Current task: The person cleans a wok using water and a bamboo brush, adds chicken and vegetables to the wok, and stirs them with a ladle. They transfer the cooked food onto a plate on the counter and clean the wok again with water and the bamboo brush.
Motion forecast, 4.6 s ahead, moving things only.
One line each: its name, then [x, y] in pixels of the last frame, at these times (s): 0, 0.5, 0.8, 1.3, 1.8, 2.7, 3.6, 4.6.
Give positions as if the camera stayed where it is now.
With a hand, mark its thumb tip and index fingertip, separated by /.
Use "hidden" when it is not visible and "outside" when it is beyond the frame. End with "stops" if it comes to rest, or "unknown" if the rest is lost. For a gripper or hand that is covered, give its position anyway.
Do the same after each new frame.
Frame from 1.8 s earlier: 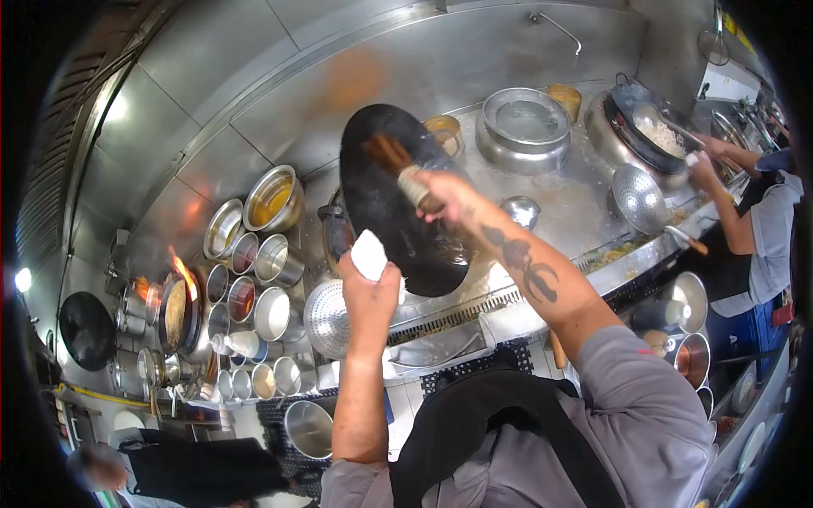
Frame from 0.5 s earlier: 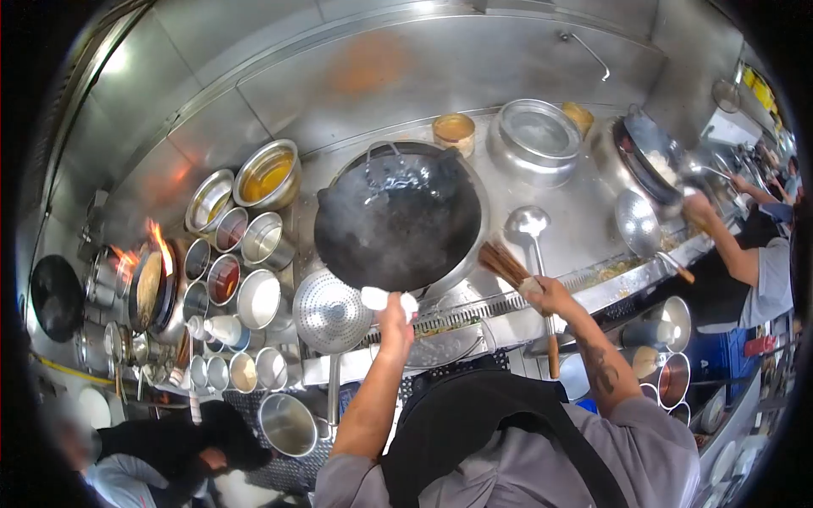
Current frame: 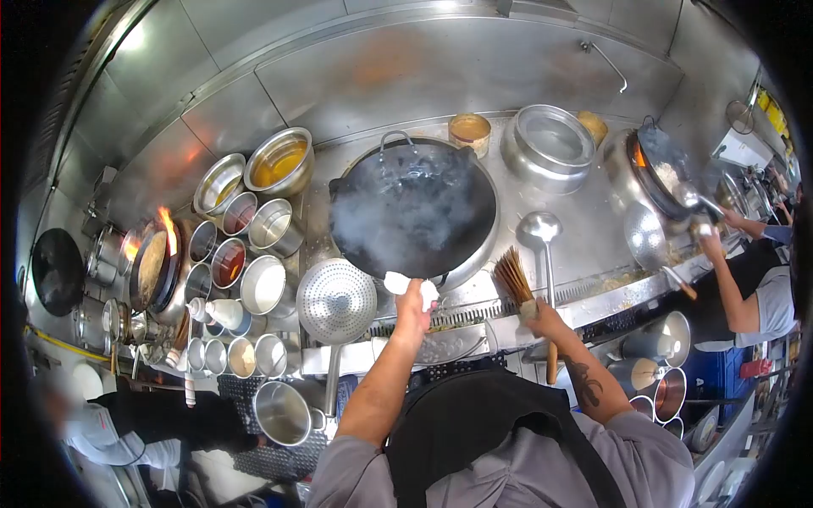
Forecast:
black wok: [412, 210] [397, 219] [391, 214] [403, 217] [404, 226] [421, 209] stops
bamboo brush: [517, 284] [507, 202] [402, 213] [445, 195] [541, 194] [513, 276] stops
white cloth: [410, 288] [389, 306] [386, 312] [380, 313] [387, 310] [384, 329] [362, 352] [360, 352]
steel ladle with wooden handle: [550, 279] [550, 279] [550, 279] [550, 279] [550, 279] [558, 275] [481, 245] [539, 252]
left hand: [421, 276]/[422, 277] [400, 302]/[394, 293] [400, 315]/[380, 298] [394, 315]/[379, 300] [398, 304]/[396, 299] [393, 342]/[367, 323] [382, 373]/[358, 337] [407, 380]/[415, 355]
right hand: [528, 320]/[533, 305] [515, 232]/[517, 226] [419, 246]/[423, 227] [450, 230]/[455, 222] [537, 225]/[546, 221] [557, 336]/[562, 324] [492, 303]/[491, 301] [531, 315]/[533, 299]

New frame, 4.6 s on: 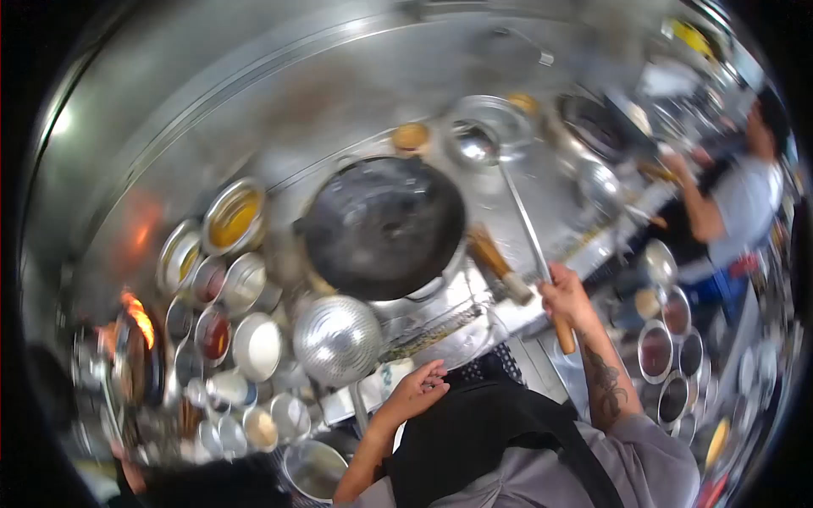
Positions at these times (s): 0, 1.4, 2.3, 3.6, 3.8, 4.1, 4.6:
steel ladle with wooden handle: [525, 226] outside outside outside outside [667, 423] [555, 309]
small steel bowl: hidden outside outside outside [679, 475] [635, 391] [417, 362]
fried chicken pieces with vegetables: hidden outside outside outside [680, 477] [636, 394] [419, 362]
left hand: [445, 388]/[441, 362] [573, 507]/[573, 504] outside outside [654, 466]/[658, 461] [595, 395]/[598, 387] [404, 394]/[399, 383]
right hand: [537, 284]/[533, 270] outside outside outside outside [615, 483]/[615, 486] [567, 356]/[559, 344]

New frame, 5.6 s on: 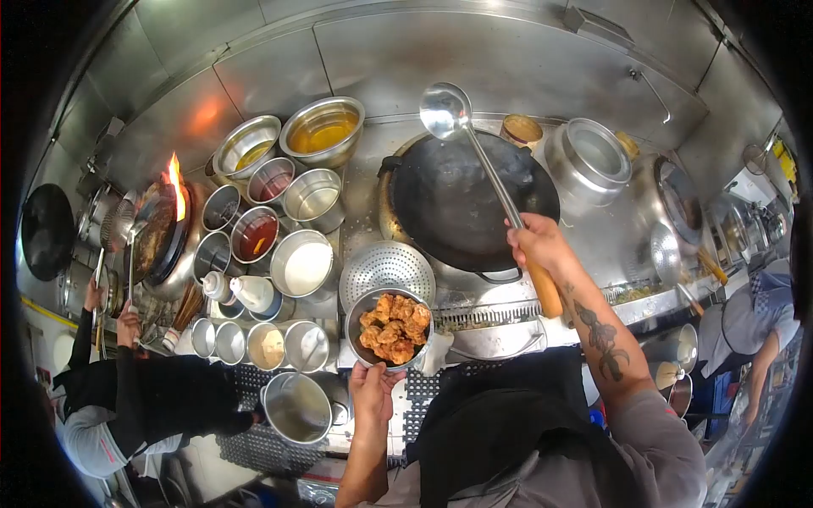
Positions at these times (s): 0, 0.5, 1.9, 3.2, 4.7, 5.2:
steel ladle with wooden handle: [495, 184] [404, 135] [553, 229] [555, 258] [605, 275] [460, 466]
small steel bowl: [389, 329] [366, 341] [426, 345] [474, 207] [461, 261] [357, 503]
fried chicken pieces with vegetables: [394, 328] [376, 339] [420, 343] [457, 205] [489, 214] [489, 214]
left hand: [380, 362]/[378, 353] [368, 374]/[366, 364] [415, 382]/[409, 369] [449, 233]/[445, 237] [449, 285]/[442, 294] [380, 503]/[374, 501]
right hand: [511, 235]/[506, 228] [420, 168]/[423, 173] [565, 264]/[562, 261] [566, 289]/[564, 290] [633, 332]/[623, 323] [560, 449]/[536, 452]

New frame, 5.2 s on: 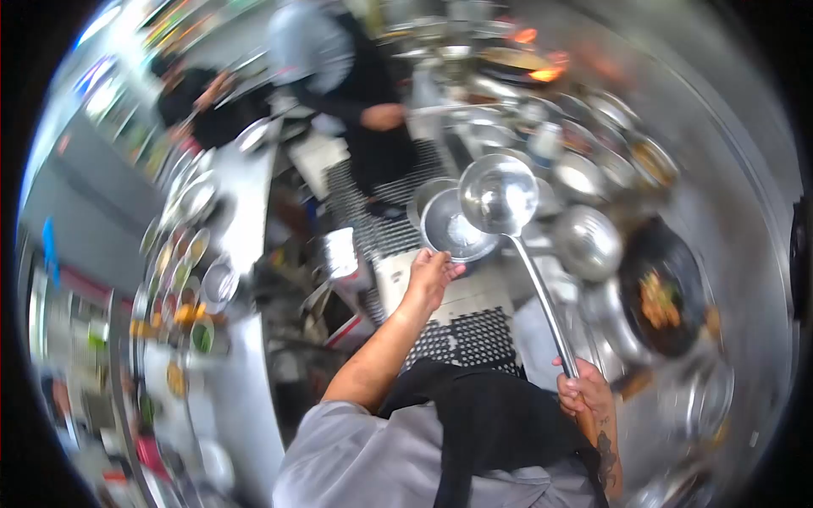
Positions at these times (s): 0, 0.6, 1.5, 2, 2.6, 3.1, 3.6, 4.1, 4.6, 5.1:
black wok: [662, 288] [662, 288] [662, 288] [662, 288] [662, 288] [662, 288] [663, 292] [662, 294] [661, 296] [652, 307]
white cloth: [582, 290] [582, 290] [582, 290] [582, 290] [585, 271] [628, 307] [629, 305] [629, 308] [628, 311] [632, 326]
steel ladle with wooden handle: [540, 292] [270, 339] [542, 268] [691, 360] [670, 321] [673, 322] [672, 318] [675, 326] [670, 351] [672, 357]
small steel bowl: [457, 225] [225, 393] [225, 393] hidden hidden hidden hidden hidden hidden hidden
left hand: [447, 253]/[445, 249] [245, 406]/[248, 404] [620, 438]/[649, 435] [568, 293]/[585, 257] [583, 281]/[589, 271] [638, 288]/[636, 308] [640, 307]/[635, 310] [640, 309]/[636, 314] [636, 317]/[635, 318] [646, 326]/[645, 331]
right hand: [570, 382]/[558, 364] [335, 356]/[322, 357] [570, 353]/[554, 332] [670, 384]/[673, 378] [657, 349]/[659, 346] [658, 356]/[663, 350] [657, 364]/[659, 360] [661, 361]/[665, 358] [657, 398]/[662, 392] [668, 420]/[674, 402]

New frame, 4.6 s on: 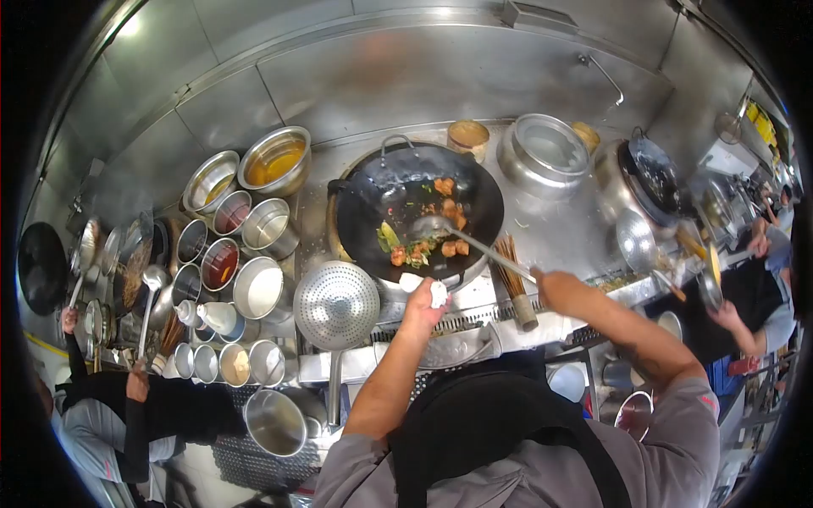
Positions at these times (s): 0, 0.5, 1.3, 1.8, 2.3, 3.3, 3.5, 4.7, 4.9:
black wok: [419, 213] [433, 250] [427, 230] [418, 214] [419, 216] [430, 242] [428, 236] [423, 238] [428, 243]
white cloth: [426, 288] [447, 326] [423, 308] [410, 291] [411, 289] [418, 316] [413, 311] [403, 300] [409, 346]
steel ladle with wooden handle: [493, 255] [508, 287] [502, 253] [519, 231] [493, 256] [511, 294] [491, 264] [497, 270] [503, 267]
fried chicken pieces with vegetables: [429, 231] [424, 235] [427, 227] [410, 226] [404, 247] [425, 242] [434, 232] [419, 237] [408, 214]
left hand: [436, 278]/[436, 280] [453, 303]/[460, 306] [423, 295]/[432, 299] [418, 278]/[418, 282] [420, 280]/[421, 280] [426, 300]/[429, 304] [421, 300]/[426, 304] [413, 285]/[417, 288] [418, 329]/[424, 332]
right hand: [543, 292]/[537, 277] [581, 306]/[562, 292] [536, 273]/[526, 262] [554, 255]/[550, 249] [544, 278]/[533, 266] [568, 316]/[558, 303] [533, 289]/[526, 281] [546, 292]/[532, 282] [544, 296]/[542, 281]

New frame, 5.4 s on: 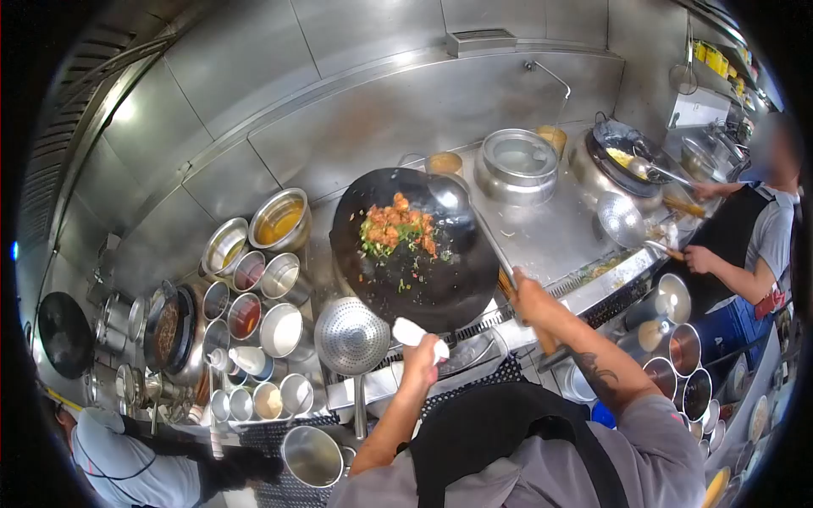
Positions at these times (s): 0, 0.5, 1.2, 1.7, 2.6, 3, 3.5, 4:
black wok: [414, 250] [436, 261] [422, 259] [423, 242] [406, 248] [432, 247] [432, 247] hidden
white cloth: [419, 338] [413, 336] [418, 319] [415, 323] [404, 313] [446, 341] [530, 425] [557, 464]
steel ladle with wooden handle: [498, 254] [481, 291] [493, 270] [493, 265] [490, 289] [607, 372] outside hidden
fried chicken pieces with vegetables: [399, 229] [430, 255] [432, 237] [435, 226] [433, 219] [596, 267] outside hidden
left hand: [432, 328]/[426, 323] [426, 319]/[425, 320] [418, 300]/[423, 301] [429, 324]/[429, 322] [411, 301]/[412, 302] [454, 332]/[457, 336] [536, 431]/[537, 427] [558, 472]/[559, 467]
right hand: [514, 292]/[516, 279] [496, 293]/[494, 301] [515, 273]/[514, 280] [508, 273]/[505, 280] [522, 317]/[502, 312] [610, 435]/[602, 407] outside unknown

